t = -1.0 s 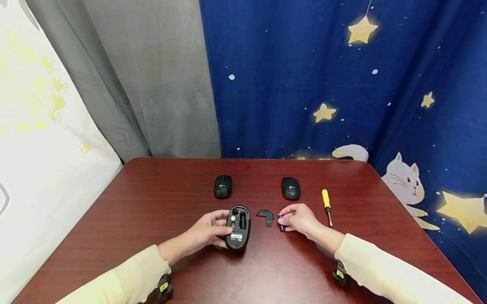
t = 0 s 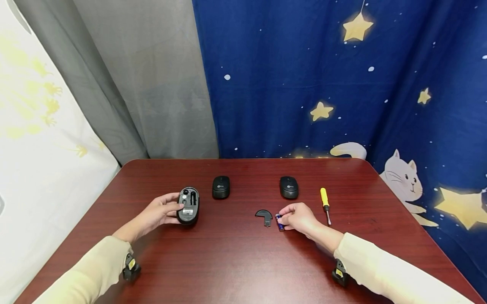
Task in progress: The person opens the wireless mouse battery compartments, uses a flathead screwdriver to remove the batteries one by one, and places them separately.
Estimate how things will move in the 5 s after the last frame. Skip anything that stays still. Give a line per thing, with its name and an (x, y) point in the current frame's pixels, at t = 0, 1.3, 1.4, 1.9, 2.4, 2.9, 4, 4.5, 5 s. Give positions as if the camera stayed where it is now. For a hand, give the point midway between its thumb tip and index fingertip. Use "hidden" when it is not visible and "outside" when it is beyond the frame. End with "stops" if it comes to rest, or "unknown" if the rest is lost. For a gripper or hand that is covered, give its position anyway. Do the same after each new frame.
black wireless mouse: (189, 206) (149, 202) (149, 202) (146, 202) stops
left hand: (178, 201) (139, 197) (138, 197) (135, 196) (134, 198) (134, 197) (124, 184) (148, 175) (199, 185)
right hand: (275, 220) (276, 220) (275, 220) (275, 220) (275, 220) (276, 219) (281, 213) (283, 215) (290, 209)

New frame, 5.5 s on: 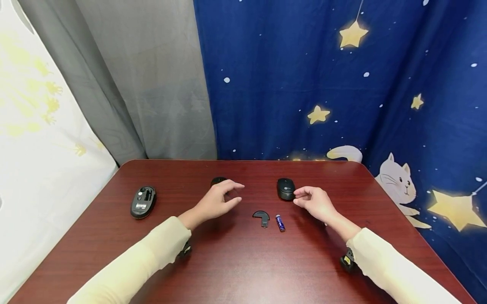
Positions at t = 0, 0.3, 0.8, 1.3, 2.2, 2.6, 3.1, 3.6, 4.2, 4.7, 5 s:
left hand: (238, 193) (253, 195) (269, 197) (274, 192) (278, 192) (278, 192) (278, 191) (278, 189) (277, 185) (276, 184) (273, 185)
right hand: (291, 199) (293, 193) (290, 193) (289, 195) (289, 194) (289, 194) (289, 193) (290, 192) (288, 189) (287, 185) (285, 186)

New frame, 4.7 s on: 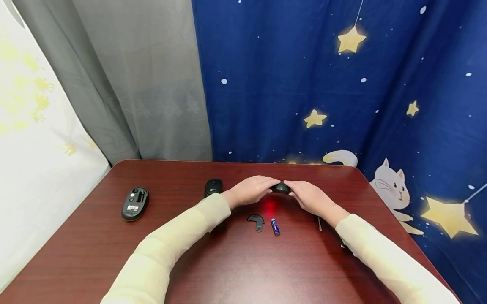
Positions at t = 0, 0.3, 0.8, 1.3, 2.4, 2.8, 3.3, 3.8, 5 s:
black wireless mouse: (281, 188) (277, 191) (273, 198) (270, 203) (262, 215) (260, 218) (258, 218) (257, 219) (255, 221)
black battery cover: hidden hidden (274, 188) (272, 192) (265, 203) (263, 205) (261, 205) stops
left hand: (272, 188) (269, 189) (264, 190) (260, 194) (254, 210) (254, 212) (251, 213) stops
right hand: (283, 188) (281, 189) (277, 189) (274, 192) (265, 205) (264, 207) (258, 206) (254, 208) (252, 207)

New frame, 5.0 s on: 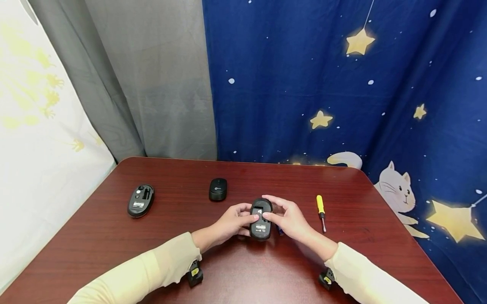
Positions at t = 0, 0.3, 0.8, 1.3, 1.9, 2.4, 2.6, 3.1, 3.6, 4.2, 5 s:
black battery cover: (264, 204) (265, 201) (277, 186) (285, 196) (282, 202) (281, 203) stops
right hand: (258, 206) (261, 202) (275, 187) (283, 194) (280, 201) (281, 203) (281, 204) (281, 204) (282, 204) (292, 194) (318, 195)

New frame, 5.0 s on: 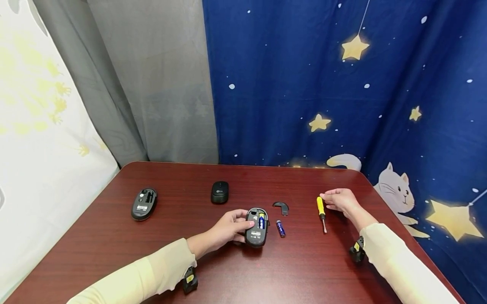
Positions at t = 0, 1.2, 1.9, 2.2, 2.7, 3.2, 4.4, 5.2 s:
yellow-handled flathead screwdriver: (321, 211) (327, 210) (326, 212) (323, 210) (315, 202) (307, 194) (284, 188) (272, 193)
right hand: (318, 196) (317, 203) (315, 204) (312, 200) (305, 190) (297, 182) (273, 183) (262, 188)

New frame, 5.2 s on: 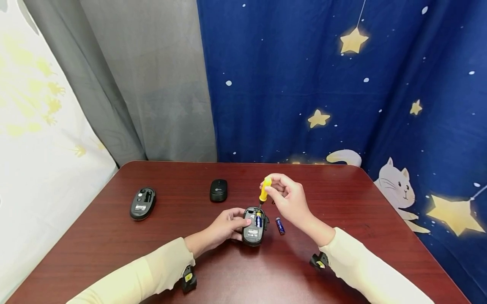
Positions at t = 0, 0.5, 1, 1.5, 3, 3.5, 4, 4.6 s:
blue AA battery with yellow tip: (259, 220) (259, 226) (260, 227) (258, 221) (262, 231) (260, 227) (259, 225) (260, 229)
right hand: (260, 186) (264, 175) (267, 181) (268, 175) (266, 189) (270, 178) (271, 173) (269, 176)

